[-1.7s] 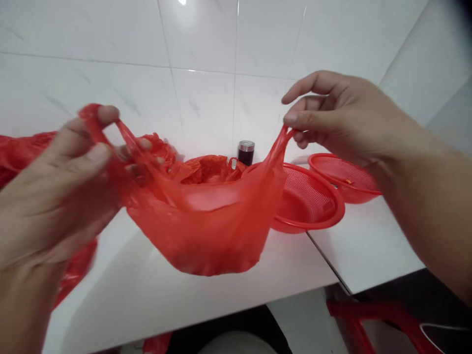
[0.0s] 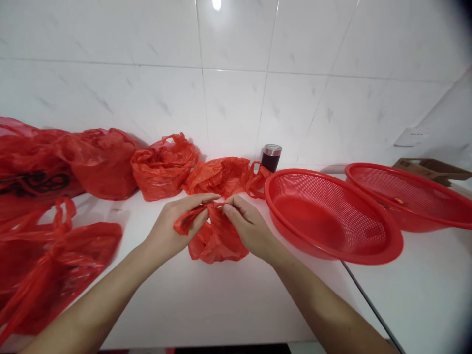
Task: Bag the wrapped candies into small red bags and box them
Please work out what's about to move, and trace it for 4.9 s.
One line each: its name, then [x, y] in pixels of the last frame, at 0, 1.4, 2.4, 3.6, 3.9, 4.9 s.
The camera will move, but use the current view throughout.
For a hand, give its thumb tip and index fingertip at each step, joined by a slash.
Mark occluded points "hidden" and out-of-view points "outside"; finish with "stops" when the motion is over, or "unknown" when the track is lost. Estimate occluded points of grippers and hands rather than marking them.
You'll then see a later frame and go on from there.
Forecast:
small red plastic bag: [217, 236] [223, 254] [216, 250] outside outside hidden
left hand: [208, 210]/[219, 198] [215, 220]/[213, 226] [197, 201]/[194, 194] outside outside unknown
right hand: [225, 205]/[225, 216] [256, 266]/[249, 263] [255, 282]/[270, 294] [240, 287]/[243, 276] outside outside

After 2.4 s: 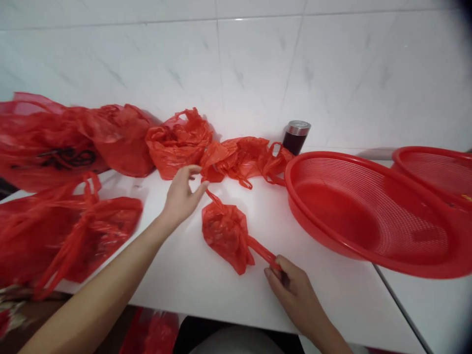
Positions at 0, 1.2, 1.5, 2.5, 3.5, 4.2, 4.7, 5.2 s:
small red plastic bag: [227, 234] [14, 199] outside outside hidden hidden hidden hidden
tied red candy bag: [100, 234] [100, 234] [100, 234] [100, 234] [73, 238] outside hidden hidden
left hand: [208, 182]/[205, 175] outside outside outside [91, 225]/[68, 238] outside unknown
right hand: [266, 270]/[282, 284] [250, 272]/[254, 261] [117, 317]/[107, 313] [48, 329]/[7, 345] [44, 332]/[8, 347] [48, 331]/[11, 348] [61, 326]/[12, 344] [65, 325]/[19, 343]

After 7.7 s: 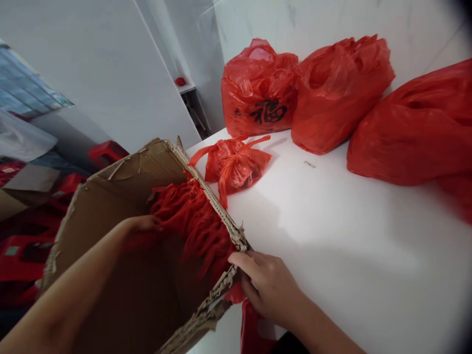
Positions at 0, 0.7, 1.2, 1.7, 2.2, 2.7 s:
tied red candy bag: [147, 236] [160, 218] [163, 217] [168, 216] hidden hidden
tied red candy bag: [243, 169] [243, 169] [242, 168] [155, 148] [164, 246] [162, 227]
left hand: [168, 216]/[163, 217] [160, 197]/[157, 195] [237, 161]/[228, 158] [150, 146]/[152, 147] [171, 232]/[171, 231] [170, 184]/[166, 183]

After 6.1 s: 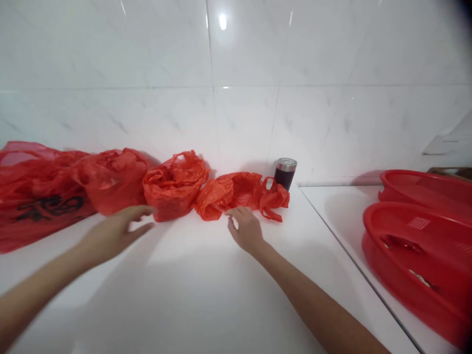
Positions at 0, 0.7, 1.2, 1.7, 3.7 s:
crumpled red plastic bag: [271, 199] [268, 233] [295, 220] [243, 201] [243, 201]
small red plastic bag: [229, 194] [229, 194] [244, 202] [255, 236] hidden
left hand: [155, 224]/[154, 210] [255, 232]/[256, 227] [229, 200]/[225, 206] [241, 216]/[244, 221] unknown
right hand: [231, 219]/[225, 214] [291, 193]/[290, 187] [267, 216]/[267, 211] [240, 237]/[236, 216] [324, 229]/[317, 212]

